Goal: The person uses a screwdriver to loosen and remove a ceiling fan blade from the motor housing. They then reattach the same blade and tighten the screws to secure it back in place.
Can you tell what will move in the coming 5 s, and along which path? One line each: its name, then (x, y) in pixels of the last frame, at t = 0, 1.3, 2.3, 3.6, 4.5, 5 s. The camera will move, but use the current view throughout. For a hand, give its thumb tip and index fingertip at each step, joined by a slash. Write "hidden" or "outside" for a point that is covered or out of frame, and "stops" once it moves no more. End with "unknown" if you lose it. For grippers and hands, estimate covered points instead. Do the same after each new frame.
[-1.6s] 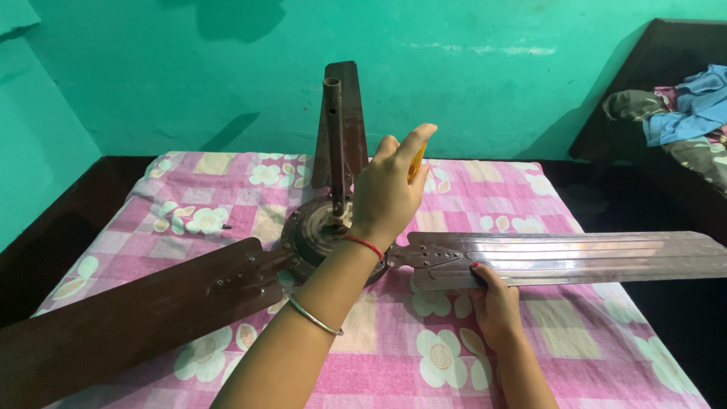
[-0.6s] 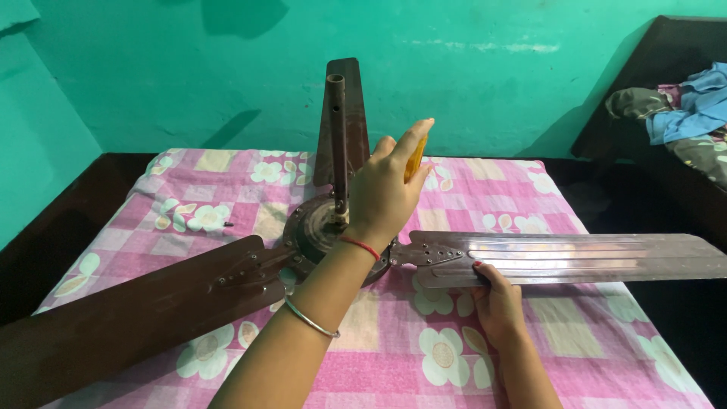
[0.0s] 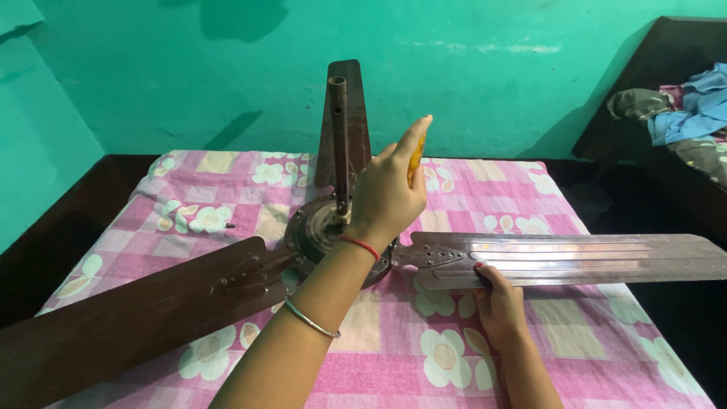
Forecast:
yellow-handled screwdriver: (415, 164) (418, 173) (406, 179) (198, 195) (165, 256) (186, 222)
brown fan blade: (574, 259) (550, 269) (540, 274) stops
small dark screw: hidden hidden hidden (260, 221) (233, 231) (234, 234)
left hand: (424, 166)/(429, 113) (422, 168)/(432, 121) (422, 181)/(424, 135) (211, 199)/(220, 180) (176, 260)/(182, 243) (184, 228)/(196, 218)
right hand: (484, 268)/(481, 266) (482, 270)/(475, 270) (398, 250)/(402, 244) (265, 231)/(259, 219) (238, 231)/(243, 226) (258, 249)/(257, 237)

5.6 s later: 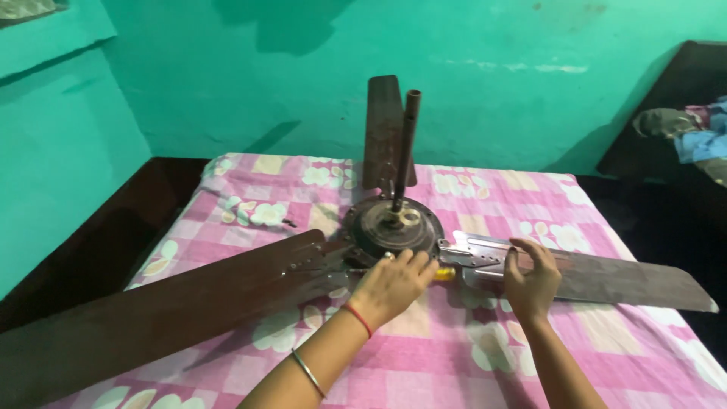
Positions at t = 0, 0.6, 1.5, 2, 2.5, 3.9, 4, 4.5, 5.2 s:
yellow-handled screwdriver: (425, 274) (447, 313) (441, 308) stops
brown fan blade: (579, 276) (572, 281) (557, 285) (556, 246) (493, 199) (223, 32) (214, 39) (212, 146) (227, 219)
left hand: (419, 277)/(431, 261) (442, 317)/(456, 311) (509, 247)/(494, 248) (502, 228)/(487, 234) (436, 189)/(421, 200) (145, 102)/(134, 128) (142, 116)/(128, 137) (154, 179)/(137, 181) (187, 242)/(174, 246)
right hand: (512, 250)/(514, 238) (556, 282)/(622, 298) (556, 287)/(602, 296) (551, 266)/(580, 249) (502, 220)/(523, 197) (211, 116)/(252, 56) (202, 127)/(240, 68) (202, 190)/(234, 148) (233, 238)/(237, 236)

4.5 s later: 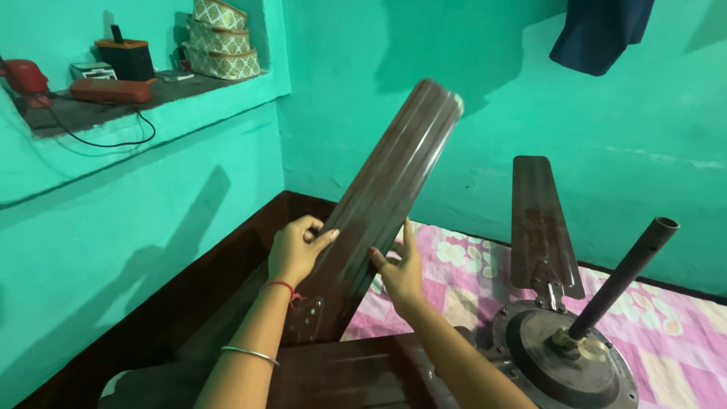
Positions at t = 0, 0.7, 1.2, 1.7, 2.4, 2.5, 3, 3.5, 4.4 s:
brown fan blade: (377, 204) (364, 269) (360, 275) (358, 274) (359, 279) (358, 279) (357, 288) (360, 289) (409, 317)
left hand: (337, 233)/(320, 230) (333, 290)/(319, 290) (333, 302)/(318, 296) (332, 309)/(321, 297) (363, 316)/(345, 290) (356, 315)/(331, 287) (342, 319)/(324, 294) (339, 317)/(326, 292) (532, 340)/(510, 317)
right hand: (372, 251)/(407, 215) (372, 297)/(374, 294) (372, 295)/(380, 303) (361, 294)/(373, 299) (373, 295)/(382, 304) (374, 295)/(378, 307) (376, 311)/(382, 310) (378, 313)/(377, 309) (624, 383)/(627, 371)

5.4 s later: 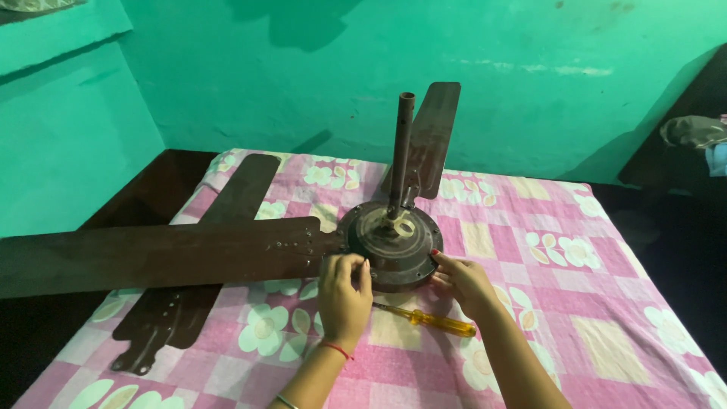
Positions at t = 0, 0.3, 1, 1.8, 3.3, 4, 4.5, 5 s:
left hand: (367, 265)/(360, 262) (366, 267)/(362, 281) (345, 248)/(345, 260) (358, 255)/(361, 262) (351, 252)/(355, 267) (345, 255)/(350, 276) (351, 255)/(351, 271) (352, 256)/(351, 268)
right hand: (440, 253)/(431, 262) (438, 251)/(430, 257) (438, 266)/(431, 270) (444, 262)/(435, 269) (431, 275)/(422, 279) (436, 274)/(427, 276) (432, 266)/(426, 274) (437, 273)/(430, 269)

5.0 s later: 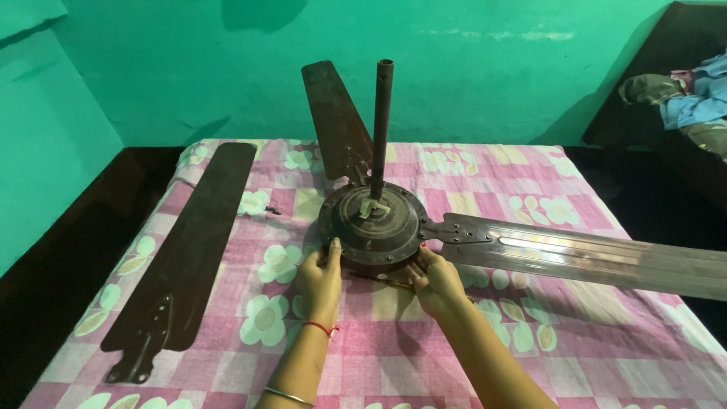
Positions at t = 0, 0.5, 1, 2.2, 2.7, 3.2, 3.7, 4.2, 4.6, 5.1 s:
yellow-handled screwdriver: (400, 284) (400, 284) (400, 284) (388, 285) (384, 179) (416, 174) (419, 168) (426, 165) (430, 168) (437, 161)
left hand: (337, 240)/(337, 252) (331, 238)/(332, 259) (339, 243)/(330, 236) (373, 287)/(385, 281) (393, 196)/(364, 135) (418, 183)/(405, 129) (419, 181)/(408, 125) (431, 174)/(427, 121) (434, 178)/(434, 125) (444, 176)/(445, 124)
right hand: (422, 247)/(414, 244) (416, 256)/(408, 253) (432, 247)/(431, 223) (427, 254)/(435, 223) (413, 270)/(419, 217) (423, 272)/(417, 218) (426, 272)/(418, 217) (429, 284)/(423, 219) (453, 290)/(461, 219) (455, 288)/(449, 221)

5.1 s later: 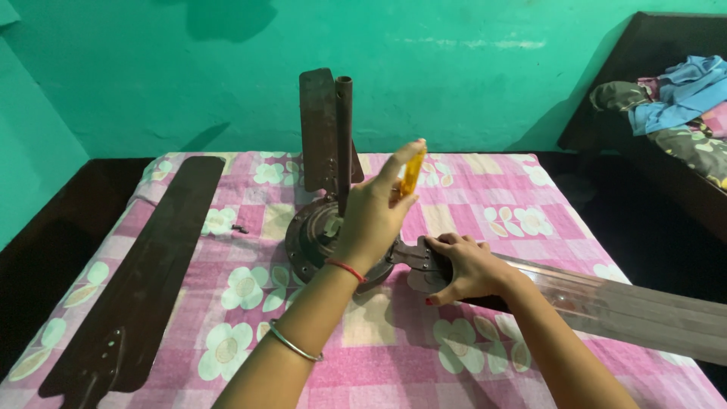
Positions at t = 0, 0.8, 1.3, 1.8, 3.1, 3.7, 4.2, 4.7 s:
left hand: (419, 196)/(418, 144) (413, 197)/(409, 145) (414, 194)/(410, 143) (414, 180)/(411, 140) (429, 182)/(430, 138) (427, 184)/(432, 138) (408, 185)/(419, 131) (408, 182)/(415, 127)

